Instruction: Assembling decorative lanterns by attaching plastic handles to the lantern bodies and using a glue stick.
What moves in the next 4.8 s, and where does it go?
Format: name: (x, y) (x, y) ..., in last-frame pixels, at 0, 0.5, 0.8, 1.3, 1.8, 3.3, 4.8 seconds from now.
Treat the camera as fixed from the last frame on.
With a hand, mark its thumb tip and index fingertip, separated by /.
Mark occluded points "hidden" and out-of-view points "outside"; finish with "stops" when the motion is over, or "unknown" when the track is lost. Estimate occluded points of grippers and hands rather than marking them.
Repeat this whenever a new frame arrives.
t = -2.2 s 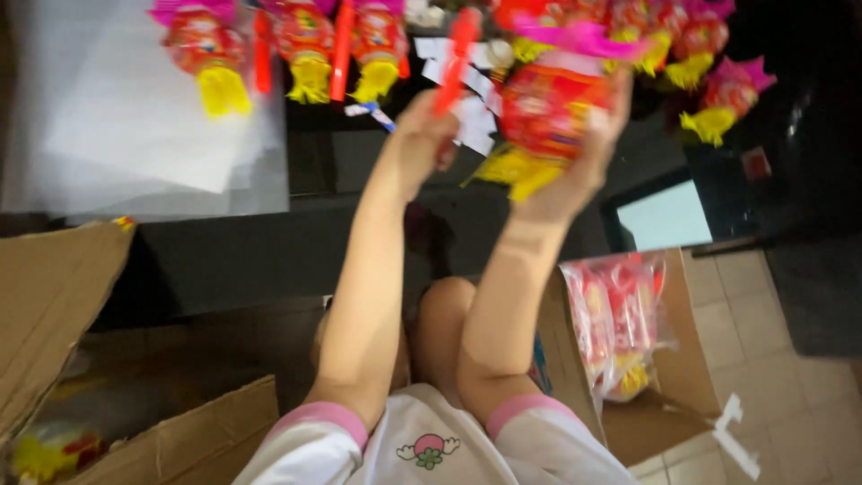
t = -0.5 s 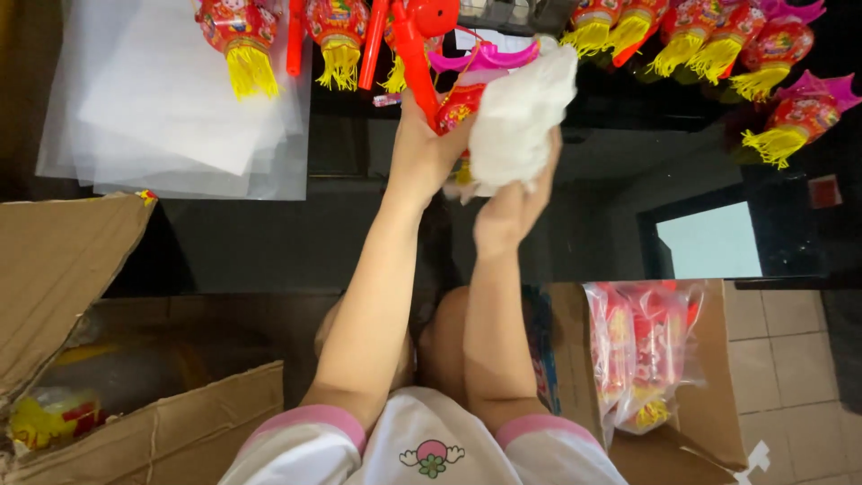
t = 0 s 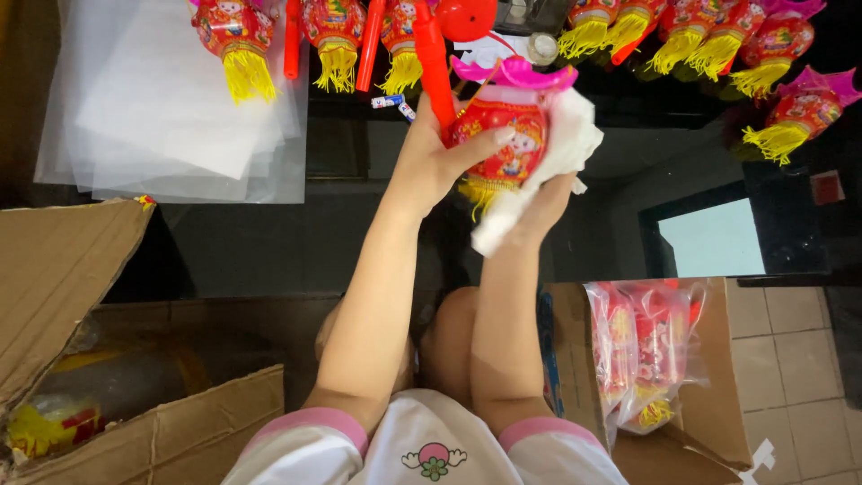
red lantern with pink roof and yellow tassel: (501, 140) (512, 129) (501, 120) (540, 167) (534, 160) (524, 165) (497, 150)
red plastic tube handle: (436, 81) (437, 75) (448, 81) (466, 86) (490, 81) (451, 81) (470, 150)
crumpled white tissue: (555, 155) (573, 149) (564, 142) (602, 190) (589, 192) (564, 210) (637, 156)
left hand: (503, 135)/(474, 78) (477, 112)/(472, 104) (517, 129)/(497, 104) (506, 154)/(480, 146) (535, 147)/(515, 107) (501, 158)/(503, 99) (520, 193)/(469, 129)
right hand: (564, 168)/(576, 124) (522, 144)/(590, 114) (504, 165)/(532, 140) (602, 150)/(589, 113) (521, 189)/(556, 172) (611, 156)/(573, 116) (603, 182)/(636, 194)

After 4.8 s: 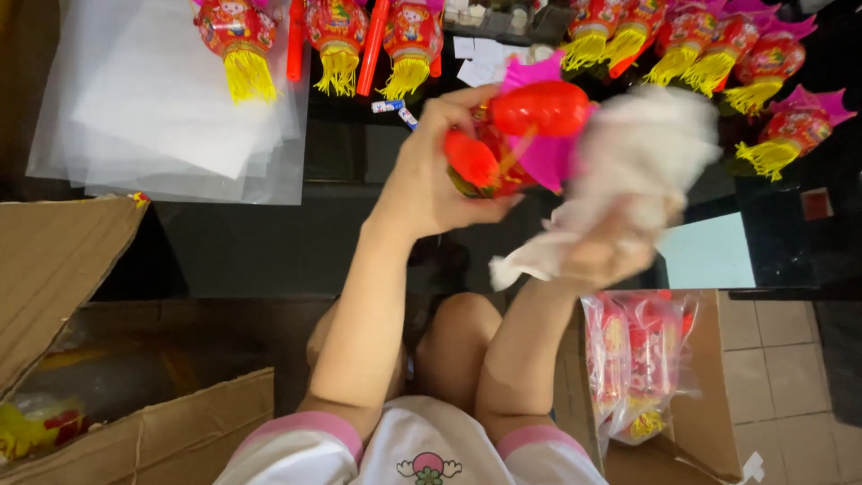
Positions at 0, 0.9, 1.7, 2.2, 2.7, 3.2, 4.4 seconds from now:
red lantern with pink roof and yellow tassel: (496, 159) (488, 223) (494, 224) (489, 210) (436, 205) (404, 153) (404, 153)
red plastic tube handle: (469, 158) (435, 146) (460, 153) (442, 120) (416, 132) (413, 141) (439, 165)
crumpled white tissue: (633, 168) (578, 170) (616, 227) (602, 195) (570, 189) stops
left hand: (518, 202)/(468, 138) (469, 251)/(452, 181) (496, 258)/(484, 175) (470, 219)/(463, 163) (456, 181)/(404, 172) (429, 130)/(433, 145) (404, 121)/(416, 94)
right hand: (599, 193)/(632, 206) (596, 187)/(560, 194) (566, 208)/(553, 215) (644, 169)/(610, 198) (569, 156)/(590, 149) (445, 170)/(448, 160) (473, 192)/(442, 214)

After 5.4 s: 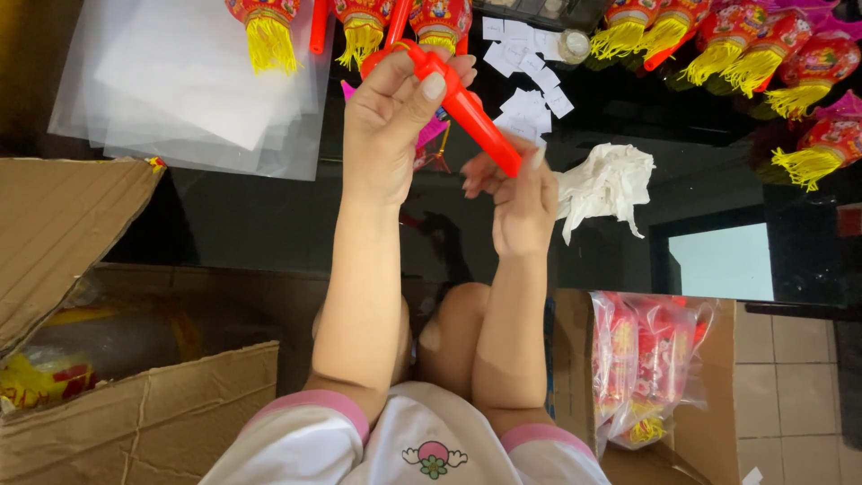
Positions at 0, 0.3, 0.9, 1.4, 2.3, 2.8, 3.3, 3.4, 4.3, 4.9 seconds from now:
red lantern with pink roof and yellow tassel: (426, 135) (426, 135) (426, 135) (426, 135) (426, 135) (426, 135) (426, 135) (426, 135) (372, 83) (394, 79)
red plastic tube handle: (482, 131) (478, 127) (489, 128) (487, 130) (531, 101) (415, 86) (401, 77) (411, 87) (427, 116) (429, 135)
blue and white AA battery: (433, 101) (433, 101) (433, 101) (433, 101) (433, 101) (435, 103) (436, 105) (439, 108) (512, 104) (474, 129)
left hand: (439, 86)/(438, 62) (440, 83)/(442, 61) (441, 83)/(440, 63) (438, 85)/(435, 64) (351, 70)/(352, 49) (432, 85)/(396, 81) (413, 105)/(381, 94) (412, 115)/(389, 102) (418, 133)/(405, 118) (421, 140)/(410, 129)
right hand: (530, 153)/(487, 138) (506, 155)/(494, 148) (505, 160)/(520, 136) (499, 162)/(517, 144) (555, 139)/(532, 147) (453, 94)/(422, 94) (431, 113)/(439, 104) (441, 114)/(442, 107) (499, 117)/(507, 96) (467, 140)/(505, 110)

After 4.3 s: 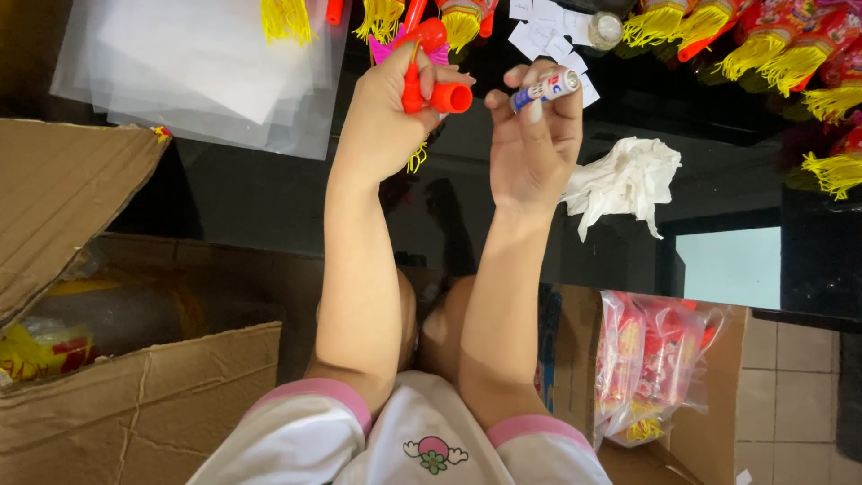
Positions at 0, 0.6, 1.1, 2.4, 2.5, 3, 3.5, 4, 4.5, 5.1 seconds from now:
red lantern with pink roof and yellow tassel: (397, 57) (425, 52) (413, 50) (340, 41) (348, 41) (333, 77) (344, 94) (352, 93) (355, 90) (452, 123)
red plastic tube handle: (448, 97) (450, 118) (448, 113) (426, 97) (428, 98) (428, 85) (452, 94) (454, 90) (452, 83) (426, 36)
blue and white AA battery: (545, 89) (503, 114) (483, 128) hidden hidden hidden hidden hidden hidden hidden
blue and white AA battery: hidden hidden hidden hidden hidden (498, 77) (521, 89) (496, 90) (475, 85) hidden
left hand: (437, 114)/(426, 98) (440, 123)/(430, 110) (441, 120)/(430, 111) (407, 101)/(399, 91) (410, 102)/(400, 91) (427, 90)/(402, 86) (431, 105)/(425, 93) (438, 104)/(433, 89) (457, 95)/(430, 82) (448, 58)/(416, 65)
right hand: (528, 102)/(539, 79) (492, 126)/(539, 95) (477, 135)/(501, 122) (424, 90)/(423, 87) (429, 89)/(430, 94) (517, 72)/(516, 46) (541, 78)/(543, 50) (526, 100)/(539, 78) (475, 91)/(476, 66) (447, 102)/(453, 63)

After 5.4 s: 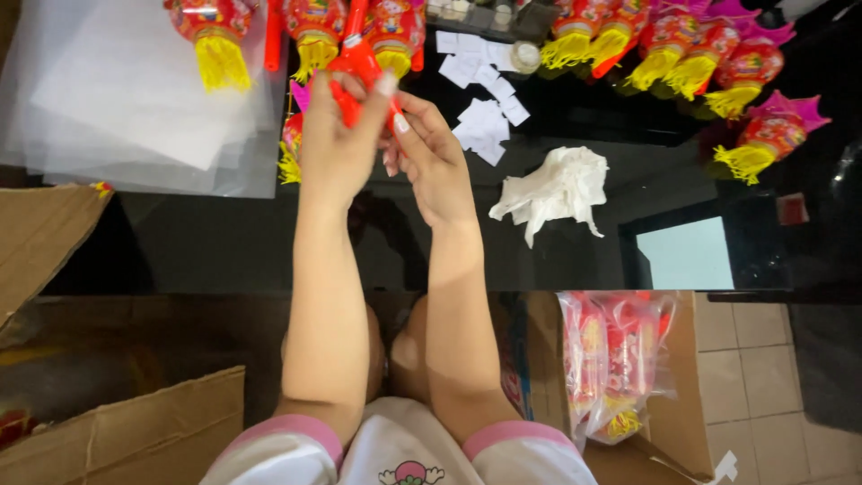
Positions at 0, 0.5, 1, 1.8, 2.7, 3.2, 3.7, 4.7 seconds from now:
red plastic tube handle: (377, 84) (395, 112) (352, 113) (373, 118) (383, 131) (386, 126) (391, 124) (383, 132)
left hand: (382, 79)/(358, 95) (303, 55)/(312, 51) (281, 47)/(295, 47) (337, 55)/(325, 55) (357, 70)/(349, 54) (356, 80)/(352, 58) (365, 83)/(366, 59) (346, 75)/(342, 55)
right hand: (397, 123)/(391, 96) (418, 121)/(404, 110) (380, 141)/(364, 116) (375, 138)/(379, 106) (370, 135)/(383, 118) (364, 142)/(396, 122) (384, 136)/(407, 113) (363, 149)/(393, 115)

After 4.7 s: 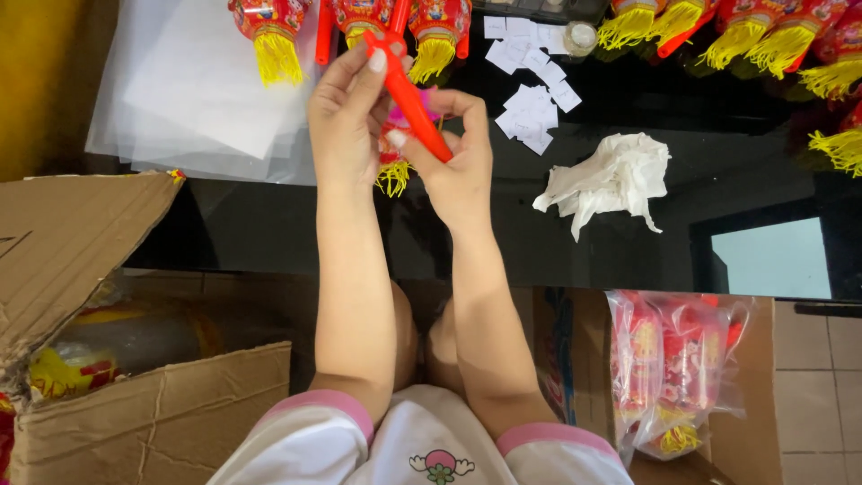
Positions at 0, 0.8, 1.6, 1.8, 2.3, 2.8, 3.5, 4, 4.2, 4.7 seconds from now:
red lantern with pink roof and yellow tassel: (392, 143) (392, 143) (392, 143) (392, 143) (392, 143) (392, 143) (497, 144) (520, 150) (515, 152) (422, 88)
red plastic tube handle: (419, 119) (415, 108) (418, 115) (420, 116) (407, 121) (413, 129) (536, 121) (595, 191) (588, 167) (543, 136)
left hand: (383, 61)/(381, 42) (383, 61)/(380, 38) (384, 58)/(379, 39) (384, 58)/(378, 36) (375, 54)/(366, 42) (380, 63)/(367, 45) (472, 169)/(415, 44) (541, 202)/(527, 82) (544, 200)/(527, 91) (463, 115)/(386, 48)
right hand: (398, 135)/(428, 100) (434, 111)/(422, 134) (404, 130)/(410, 112) (403, 132)/(410, 106) (385, 143)/(406, 101) (414, 126)/(399, 110) (524, 139)/(533, 115) (584, 209)/(599, 163) (584, 183)/(614, 130) (559, 120)/(523, 98)

